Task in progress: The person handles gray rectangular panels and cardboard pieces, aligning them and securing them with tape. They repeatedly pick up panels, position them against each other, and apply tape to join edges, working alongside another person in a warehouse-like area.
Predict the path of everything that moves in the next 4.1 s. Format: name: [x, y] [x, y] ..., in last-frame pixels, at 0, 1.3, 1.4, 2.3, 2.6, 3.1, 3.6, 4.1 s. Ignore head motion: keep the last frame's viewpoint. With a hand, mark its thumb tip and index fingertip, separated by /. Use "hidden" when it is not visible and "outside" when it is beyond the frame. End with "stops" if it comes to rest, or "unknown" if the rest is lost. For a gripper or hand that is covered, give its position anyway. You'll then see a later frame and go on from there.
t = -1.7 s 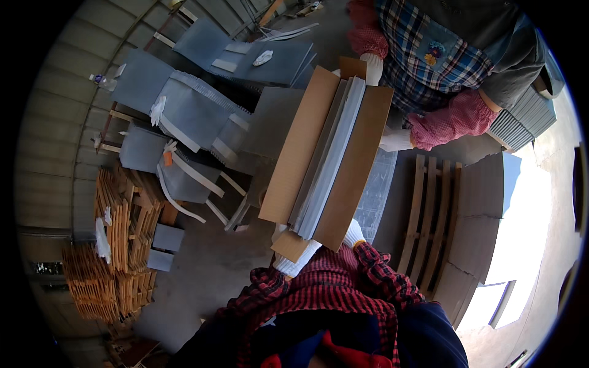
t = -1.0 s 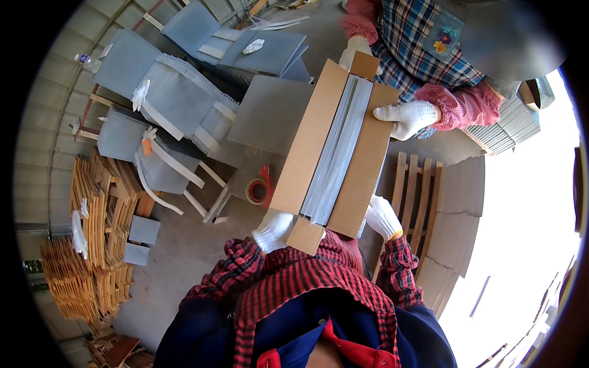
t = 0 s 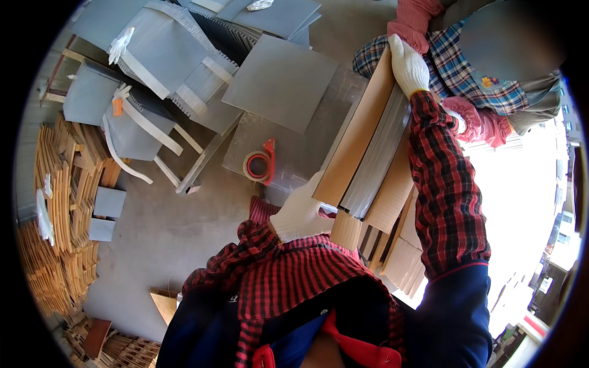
white cardboard box of gray panels: [373, 152] [369, 136] [372, 137] [376, 139] [364, 134] [377, 147] [374, 143] [365, 154]
left hand: [341, 217]/[336, 184] [342, 215]/[335, 182] [348, 210]/[341, 183] [347, 178]/[348, 152] [325, 171]/[315, 147] [359, 212]/[376, 175] [379, 132]/[376, 108] [368, 119]/[370, 99]
right hand: [392, 39]/[391, 40] [443, 61]/[429, 34] [475, 126]/[460, 91] [386, 197]/[375, 185] [380, 201]/[371, 188] [372, 186]/[370, 172] [354, 186]/[387, 160] [348, 183]/[384, 169]

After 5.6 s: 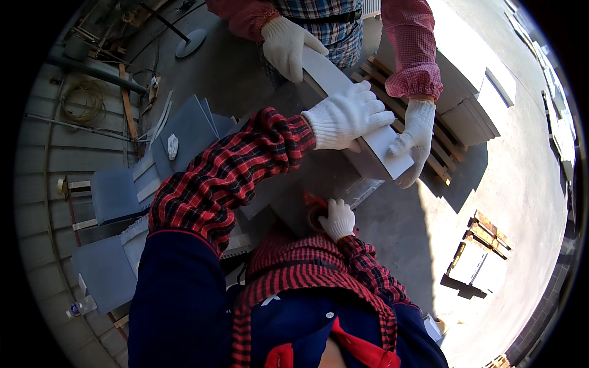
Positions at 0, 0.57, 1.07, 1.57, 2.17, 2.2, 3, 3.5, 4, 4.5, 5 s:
white cardboard box of gray panels: [348, 115] [327, 119] [283, 109] stops
red tape dispenser: [318, 212] [378, 239] [385, 214] [454, 253] [397, 189] [393, 188] [402, 176] [359, 94] [335, 88] [330, 87] [326, 86]
left hand: [363, 142]/[392, 118] [368, 166]/[378, 140] [357, 153]/[375, 184] [217, 47]/[220, 71] [360, 124]/[372, 172] [360, 125]/[374, 169] [309, 58]/[306, 86] [316, 34]/[322, 37] [294, 65]/[306, 52] [292, 50]/[291, 61] [297, 57]/[300, 59]
right hand: [323, 217]/[331, 204] [385, 249]/[392, 219] [395, 231]/[410, 204] [463, 265]/[483, 245] [414, 210]/[424, 181] [412, 208]/[421, 179] [419, 195]/[436, 163] [386, 106]/[382, 74] [370, 104]/[354, 69] [362, 101]/[343, 67] [358, 100]/[340, 66]

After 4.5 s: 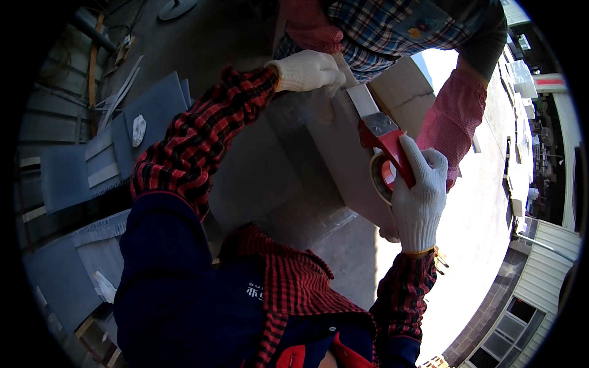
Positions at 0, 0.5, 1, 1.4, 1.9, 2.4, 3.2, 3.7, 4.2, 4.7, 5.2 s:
white cardboard box of gray panels: [354, 152] [354, 152] [354, 152] [354, 143] [350, 145] [378, 170] [389, 197] [373, 128] [355, 107] [356, 110] [397, 151]
red tape dispenser: [388, 156] [385, 155] [383, 149] [384, 142] [380, 157] [412, 225] [404, 270] [398, 243] [355, 277] [315, 236] [282, 200]
left hand: [339, 78]/[329, 86] [340, 86]/[336, 85] [314, 98]/[347, 69] [343, 109]/[369, 98] [337, 111]/[370, 98] [328, 143]/[381, 123] [358, 209]/[407, 196] [373, 206]/[401, 152] [395, 190]/[412, 175] [382, 184]/[399, 177] [378, 170]/[355, 150]
right hand: [405, 175]/[406, 141] [403, 173]/[405, 139] [391, 171]/[402, 141] [392, 172]/[401, 140] [399, 187]/[396, 149] [409, 238]/[418, 217] [398, 276]/[405, 265] [392, 263]/[398, 243] [353, 275]/[360, 268] [288, 201]/[291, 191] [390, 162]/[410, 130]

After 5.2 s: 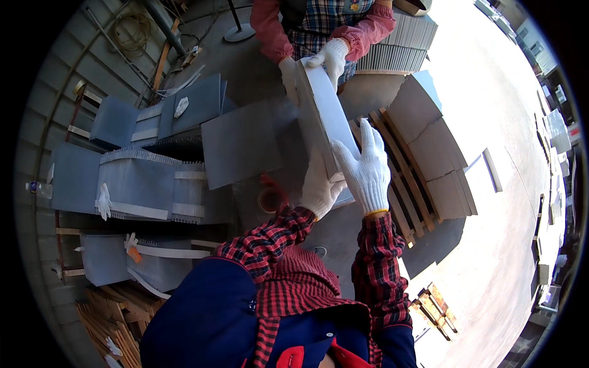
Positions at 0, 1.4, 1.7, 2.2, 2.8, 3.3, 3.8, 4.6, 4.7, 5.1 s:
white cardboard box of gray panels: [324, 124] [360, 140] [368, 143] [388, 149] [456, 151] [447, 153] [456, 139] stops
left hand: [341, 165]/[329, 150] [303, 142]/[302, 150] [306, 152]/[308, 162] [345, 173]/[349, 183] [429, 167]/[430, 176] [414, 158]/[418, 160] [427, 144]/[431, 148] [403, 208]/[392, 206] [378, 209]/[369, 209] [301, 241]/[298, 241]
right hand: [340, 148]/[368, 128] [396, 160]/[394, 148] [398, 169]/[396, 158] [418, 171]/[423, 162] [482, 156]/[485, 156] [441, 210]/[433, 210] [462, 187]/[455, 188] [425, 235]/[422, 240] [426, 239]/[424, 243] [397, 211]/[397, 210]

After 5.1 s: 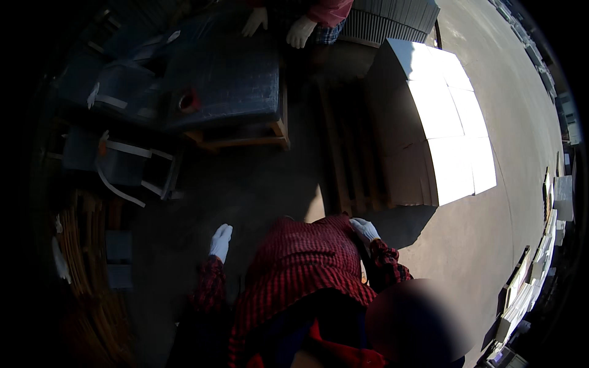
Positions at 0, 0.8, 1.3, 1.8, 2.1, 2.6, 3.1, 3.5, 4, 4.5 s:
red tape dispenser: [189, 101] [189, 101] [189, 101] [189, 101] [186, 102] [153, 125] [153, 122] [162, 110] [143, 105] [143, 105]
left hand: [231, 227]/[229, 225] [212, 193]/[212, 191] [177, 186]/[180, 186] [126, 173]/[130, 174] [133, 156]/[138, 156] [130, 144]/[135, 148] [135, 161]/[141, 166] [123, 170]/[130, 172] [98, 214]/[105, 216] [97, 204]/[104, 205]
right hand: [351, 223]/[351, 220] [312, 185]/[313, 186] [233, 146]/[237, 149] [198, 126]/[207, 126] [181, 105]/[200, 94] [158, 122]/[162, 114] [158, 116]/[160, 109] [167, 107]/[171, 97] [147, 126]/[148, 110] [112, 180]/[119, 176]

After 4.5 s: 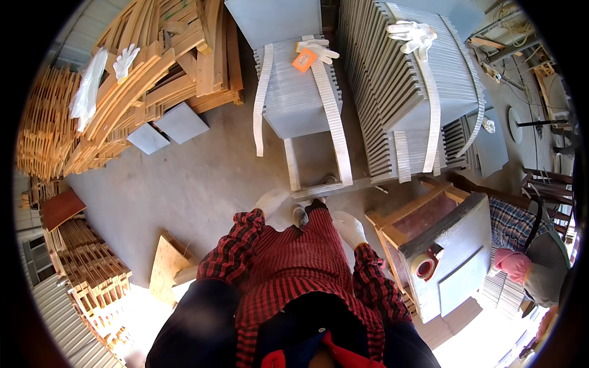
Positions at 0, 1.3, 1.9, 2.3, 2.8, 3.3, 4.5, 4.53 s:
gray square panel: [302, 121] [297, 124] [298, 157] [292, 169] [318, 257] [306, 328] [420, 306] [421, 303]
left hand: [288, 194]/[287, 192] [263, 125]/[259, 128] [277, 162]/[274, 152] [264, 163]/[269, 155] [313, 211]/[324, 197] [383, 286]/[400, 283] [432, 228]/[430, 223] [418, 223]/[408, 222]
right hand: [336, 221]/[338, 214] [322, 115]/[336, 112] [308, 153]/[311, 153] [302, 185]/[305, 185] [308, 283]/[310, 284] [291, 335]/[290, 333] [404, 342]/[397, 339] [406, 337]/[398, 333]

